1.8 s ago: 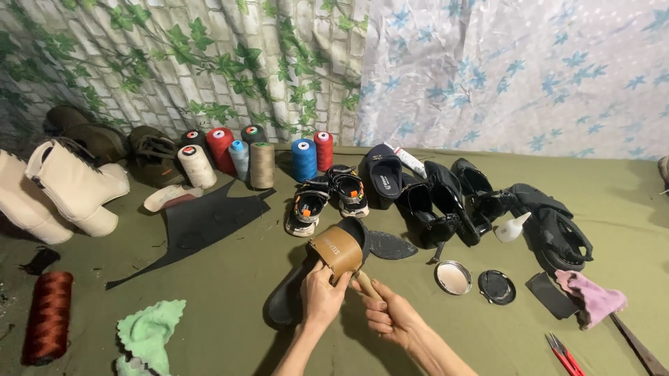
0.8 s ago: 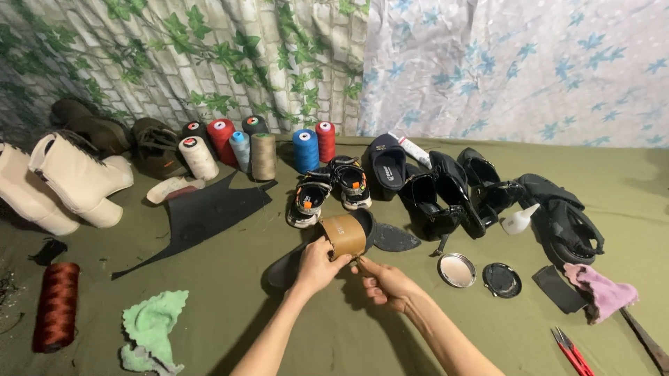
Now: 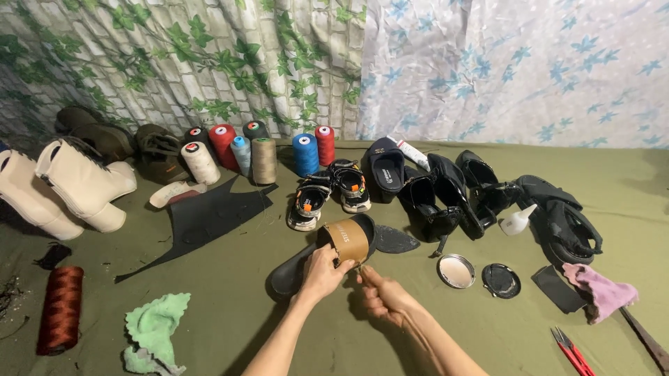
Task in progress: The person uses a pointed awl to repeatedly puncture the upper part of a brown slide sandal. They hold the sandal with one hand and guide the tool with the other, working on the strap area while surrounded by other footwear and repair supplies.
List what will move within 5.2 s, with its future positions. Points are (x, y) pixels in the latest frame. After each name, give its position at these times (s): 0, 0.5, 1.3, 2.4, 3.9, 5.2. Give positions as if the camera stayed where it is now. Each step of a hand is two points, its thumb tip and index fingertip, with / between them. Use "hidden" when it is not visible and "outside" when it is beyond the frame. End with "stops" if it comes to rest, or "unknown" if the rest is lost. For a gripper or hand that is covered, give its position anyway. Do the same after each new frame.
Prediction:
brown-strap slide sandal: (327, 252) (327, 251) (329, 254) (328, 255) (359, 266) (368, 239)
wooden-handled awl: (365, 274) (365, 274) (367, 281) (369, 282) hidden (397, 281)
left hand: (353, 261)/(338, 269) (351, 261)/(336, 268) (352, 264)/(338, 271) (352, 264)/(332, 276) (390, 291)/(391, 276) (340, 254)/(346, 238)
right hand: (365, 268)/(360, 281) (364, 269)/(363, 282) (369, 275)/(368, 290) (369, 276)/(374, 296) (378, 288)/(397, 299) (381, 282)/(402, 304)

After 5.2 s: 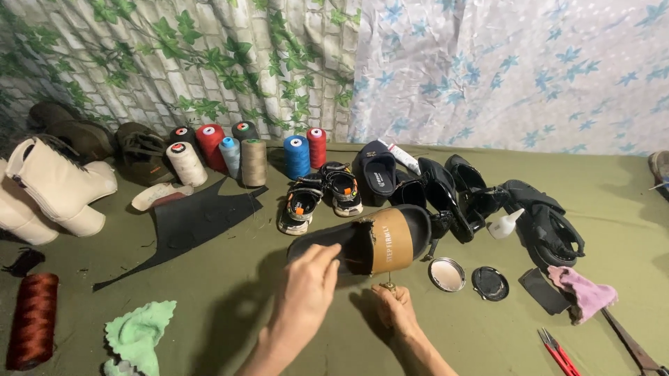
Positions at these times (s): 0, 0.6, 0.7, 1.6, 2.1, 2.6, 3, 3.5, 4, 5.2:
brown-strap slide sandal: (362, 244) (360, 245) (358, 247) (351, 238) stops
left hand: (335, 261)/(340, 244) (262, 251)/(259, 231) (293, 259)/(301, 247) (344, 255)/(337, 255) (292, 240)/(293, 246) (345, 258)/(340, 255) (338, 244)/(345, 240) (338, 252)/(337, 253) (342, 255)/(339, 251) (338, 250)/(340, 247)
right hand: (373, 288)/(394, 310) (370, 291)/(391, 310) (369, 293)/(392, 312) (366, 281)/(391, 297) (363, 282)/(388, 301) (365, 284)/(390, 295) (365, 282)/(387, 299) stops

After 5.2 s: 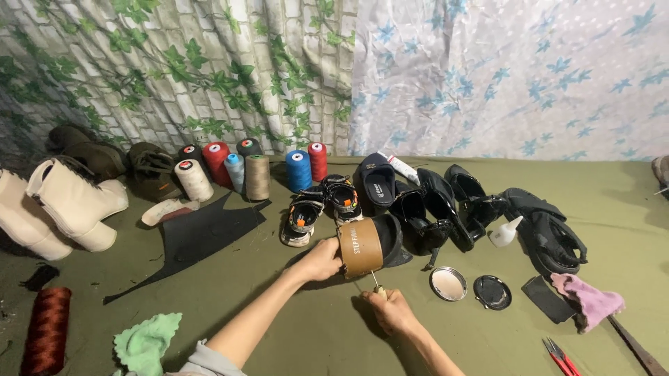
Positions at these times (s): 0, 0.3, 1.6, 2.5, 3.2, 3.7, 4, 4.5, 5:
brown-strap slide sandal: (351, 251) (351, 252) (335, 273) (329, 280) (330, 279) (328, 280) (327, 282) (326, 290) (327, 284)
wooden-handled awl: (379, 290) (380, 292) (376, 299) stops
left hand: (338, 259)/(340, 256) (347, 268)/(349, 264) (329, 280)/(322, 278) (329, 279)/(330, 280) (324, 284)/(322, 282) (325, 284)/(316, 281) (322, 286)/(316, 282) (324, 288)/(322, 284) (324, 282)/(324, 278)
right hand: (363, 294)/(388, 309) (363, 295)/(389, 311) (359, 306)/(385, 322) (354, 309)/(379, 317) (355, 305)/(380, 322) (355, 306)/(379, 324) (351, 308)/(374, 317) (354, 313)/(381, 317) (354, 306)/(379, 320)

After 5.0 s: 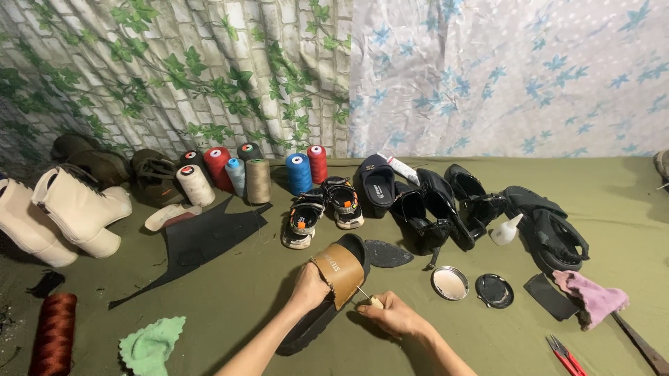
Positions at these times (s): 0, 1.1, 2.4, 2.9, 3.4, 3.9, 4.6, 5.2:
brown-strap slide sandal: (329, 286) (328, 283) (303, 269) (303, 269) (303, 270) (300, 257) (305, 262) (308, 269)
wooden-handled awl: (374, 302) (372, 299) (341, 290) (344, 295) (344, 297) (386, 311) (353, 304) (359, 271)
left hand: (327, 284)/(327, 280) (332, 288)/(320, 294) (320, 247)/(312, 267) (320, 250)/(314, 268) (320, 250)/(314, 269) (313, 232)/(304, 250) (320, 242)/(304, 268) (320, 257)/(306, 278)
right hand: (357, 307)/(382, 321) (356, 303)/(366, 315) (340, 302)/(348, 306) (341, 307)/(351, 311) (343, 298)/(334, 312) (385, 311)/(375, 329) (351, 313)/(359, 321) (348, 278)/(353, 269)

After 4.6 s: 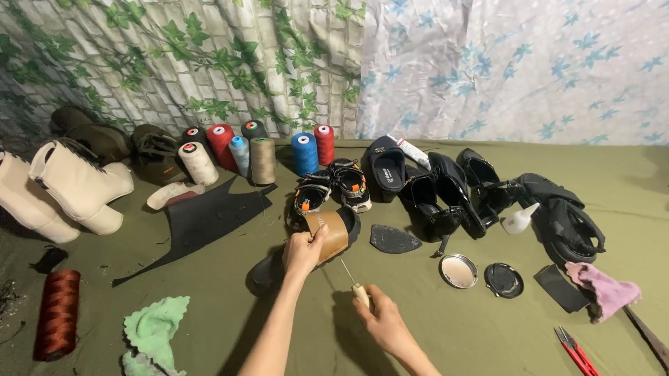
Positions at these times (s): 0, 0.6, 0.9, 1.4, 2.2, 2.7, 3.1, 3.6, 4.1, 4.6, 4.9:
brown-strap slide sandal: (309, 247) (313, 255) (315, 257) (314, 257) (345, 238) (347, 238) (346, 232) (344, 233) (343, 235) (334, 236) (340, 237)
wooden-handled awl: (359, 290) (365, 258) (354, 232) (360, 231) (403, 233) (402, 234) (397, 247) (404, 239) (404, 239) (401, 238) (393, 252)
left hand: (326, 227)/(309, 253) (326, 242)/(310, 264) (307, 256)/(309, 250) (296, 247)/(299, 258) (336, 272)/(332, 283) (340, 284)/(333, 292) (301, 254)/(309, 262) (280, 246)/(287, 247) (279, 245)/(282, 246) (324, 256)/(329, 256) (342, 258)/(337, 262)
right hand: (356, 300)/(363, 308) (354, 264)/(359, 255) (339, 240)/(354, 228) (344, 231)/(349, 244) (392, 223)/(394, 234) (393, 227)/(391, 238) (397, 230)/(398, 235) (394, 230)/(400, 235) (394, 231)/(399, 238) (388, 234)/(392, 242) (391, 236)/(388, 250)

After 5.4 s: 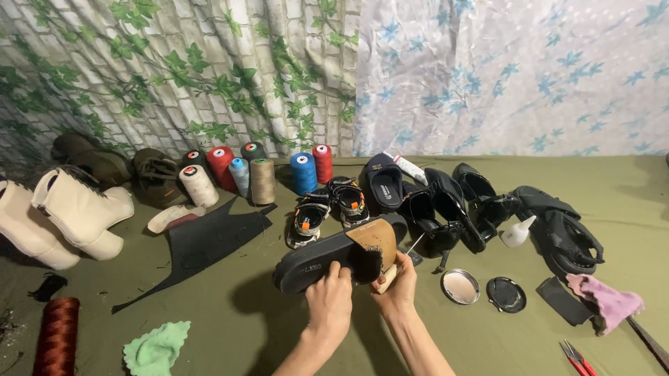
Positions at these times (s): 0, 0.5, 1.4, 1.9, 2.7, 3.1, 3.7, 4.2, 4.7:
brown-strap slide sandal: (342, 256) (340, 254) (336, 261) (335, 266) (325, 270) (332, 270) (329, 271) (330, 271) (326, 268)
wooden-handled awl: (396, 266) (397, 266) (402, 256) (387, 247) (381, 248) (381, 250) (379, 251) (380, 250) (397, 256)
left hand: (337, 282)/(344, 284) (346, 275)/(347, 278) (332, 297)/(341, 290) (336, 278)/(333, 272) (288, 279)/(295, 270) (330, 288)/(320, 287) (330, 276)/(328, 275) (339, 277)/(332, 289) (346, 267)/(322, 280)
right hand: (392, 252)/(390, 264) (393, 252)/(398, 261) (387, 254)/(390, 259) (371, 256)/(373, 254) (366, 255)/(365, 254) (367, 257)/(367, 258) (366, 258)/(369, 261) (369, 258)/(365, 258) (383, 261)/(378, 252)

